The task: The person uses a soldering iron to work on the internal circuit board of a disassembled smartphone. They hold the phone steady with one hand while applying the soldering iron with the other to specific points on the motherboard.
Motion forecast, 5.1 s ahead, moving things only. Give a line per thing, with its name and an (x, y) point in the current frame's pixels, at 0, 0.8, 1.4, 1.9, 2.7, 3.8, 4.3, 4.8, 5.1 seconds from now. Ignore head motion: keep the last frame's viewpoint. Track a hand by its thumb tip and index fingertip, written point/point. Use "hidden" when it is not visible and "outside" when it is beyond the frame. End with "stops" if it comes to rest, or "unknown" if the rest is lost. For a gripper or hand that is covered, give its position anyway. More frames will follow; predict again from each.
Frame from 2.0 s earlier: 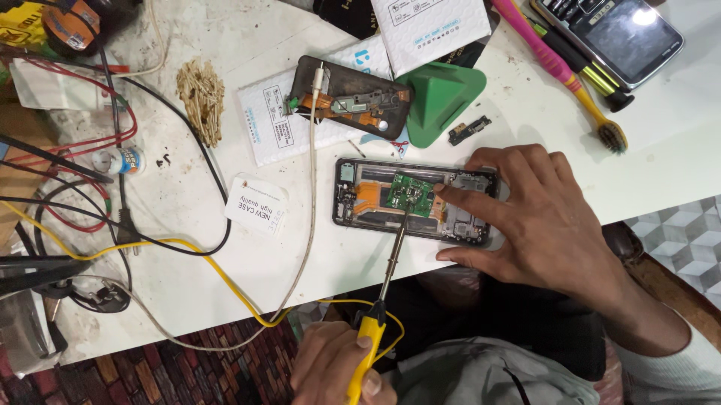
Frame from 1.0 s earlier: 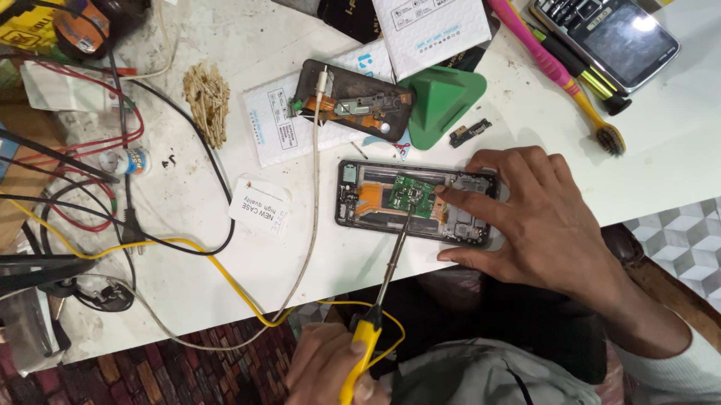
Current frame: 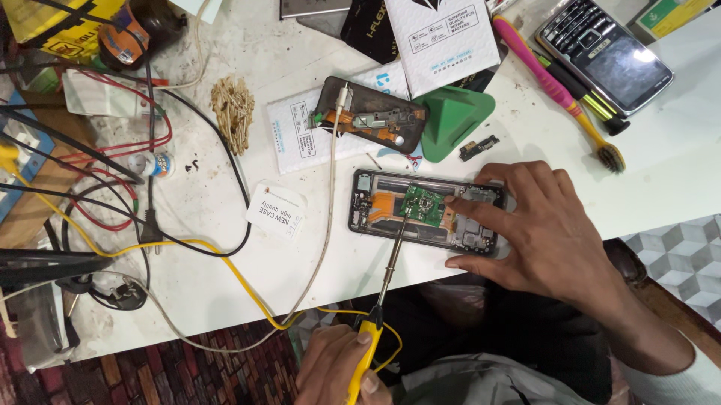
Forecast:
left hand: (364, 362)/(362, 331) (373, 360)/(369, 327) (377, 361)/(373, 329) (373, 362)/(370, 329) (378, 363)/(372, 330) (386, 367)/(380, 335) stops

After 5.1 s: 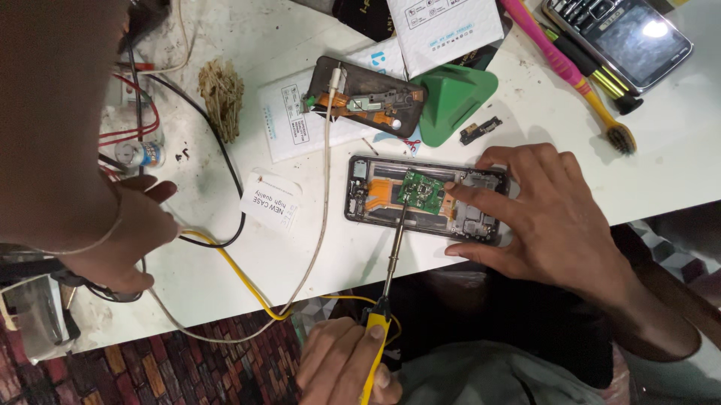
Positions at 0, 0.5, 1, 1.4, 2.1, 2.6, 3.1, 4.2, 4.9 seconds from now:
yellow soldering iron: (377, 318) (376, 319) (375, 317) (333, 315) (202, 206) (204, 206) (199, 204) (351, 311) (357, 300)
left hand: (380, 354)/(376, 324) (379, 354)/(376, 323) (377, 350)/(375, 319) (328, 355)/(322, 318) (209, 209)/(187, 188) (206, 207)/(189, 187) (200, 207)/(184, 188) (348, 340)/(340, 317) (354, 324)/(350, 302)
right hand: (455, 256)/(455, 188) (455, 255)/(455, 186) (456, 256)/(455, 187) (453, 255)/(453, 190) (444, 237)/(446, 181) (440, 237)/(441, 176) (438, 232)/(440, 172) (440, 243)/(439, 175) (439, 245)/(437, 176)

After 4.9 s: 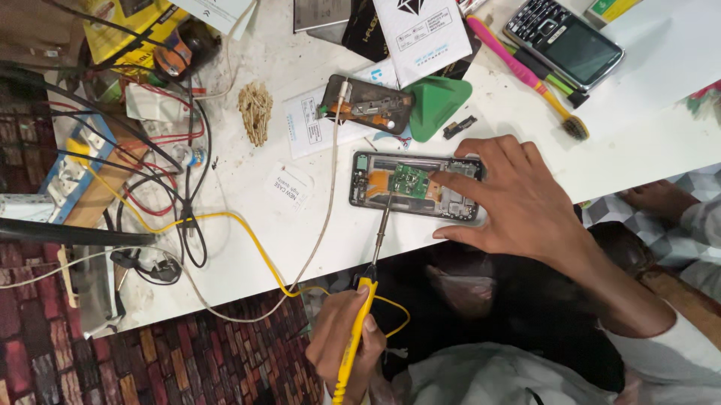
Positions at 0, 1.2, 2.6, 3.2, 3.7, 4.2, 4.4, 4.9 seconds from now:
yellow soldering iron: (367, 287) (370, 286) (366, 286) (367, 286) (367, 287) (353, 284) (345, 286) (350, 281)
left hand: (364, 309)/(361, 288) (367, 304)/(364, 284) (363, 303)/(359, 283) (362, 302)/(360, 283) (359, 302)/(358, 283) (344, 297)/(339, 276) (334, 300)/(332, 278) (337, 295)/(336, 272)

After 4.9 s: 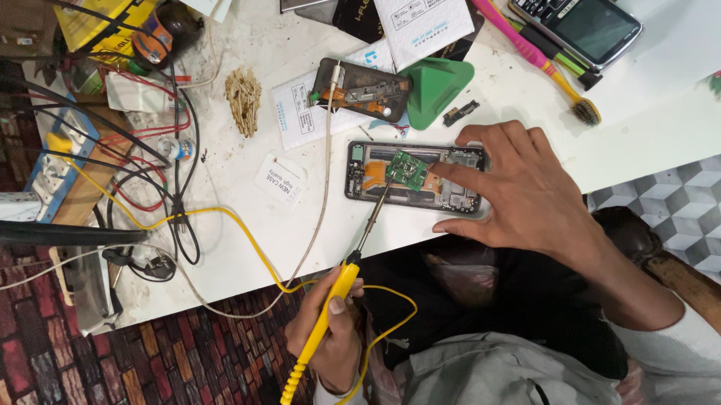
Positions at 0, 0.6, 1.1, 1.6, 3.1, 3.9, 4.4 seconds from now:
yellow soldering iron: (347, 275) (349, 276) (365, 282) (355, 287) (359, 283) (345, 284) (356, 280)
left hand: (333, 290)/(333, 266) (334, 288)/(333, 266) (360, 301)/(353, 277) (352, 307)/(349, 282) (358, 301)/(357, 278) (341, 303)/(340, 278) (352, 299)/(350, 277)

